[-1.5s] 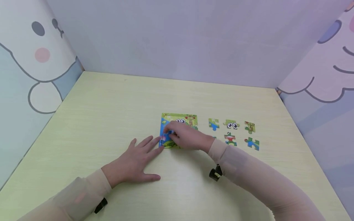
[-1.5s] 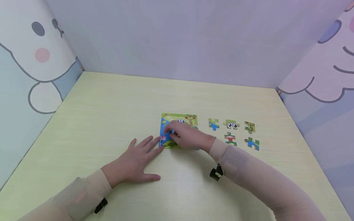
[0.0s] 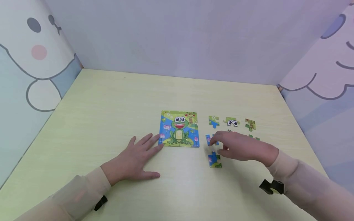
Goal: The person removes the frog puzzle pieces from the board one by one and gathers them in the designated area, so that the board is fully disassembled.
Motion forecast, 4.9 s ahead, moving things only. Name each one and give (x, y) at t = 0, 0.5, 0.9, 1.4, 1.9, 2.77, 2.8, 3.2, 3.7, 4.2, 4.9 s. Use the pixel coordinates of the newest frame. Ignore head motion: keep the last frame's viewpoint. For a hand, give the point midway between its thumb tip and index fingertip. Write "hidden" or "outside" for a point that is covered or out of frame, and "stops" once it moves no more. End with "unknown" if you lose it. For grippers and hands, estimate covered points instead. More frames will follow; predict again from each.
frog belly puzzle piece: (179, 138) (179, 138) (179, 138) (178, 138) (179, 138) (185, 137) (188, 137) (228, 150) (235, 159) (231, 159) (231, 159)
right hand: (214, 152) (191, 143) (178, 140) (176, 140) (176, 139) (184, 134) (187, 134) (224, 149) (236, 156) (224, 145) (188, 137)

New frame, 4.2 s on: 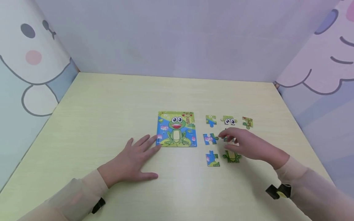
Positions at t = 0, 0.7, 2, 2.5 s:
right hand: (222, 144) (185, 137) stops

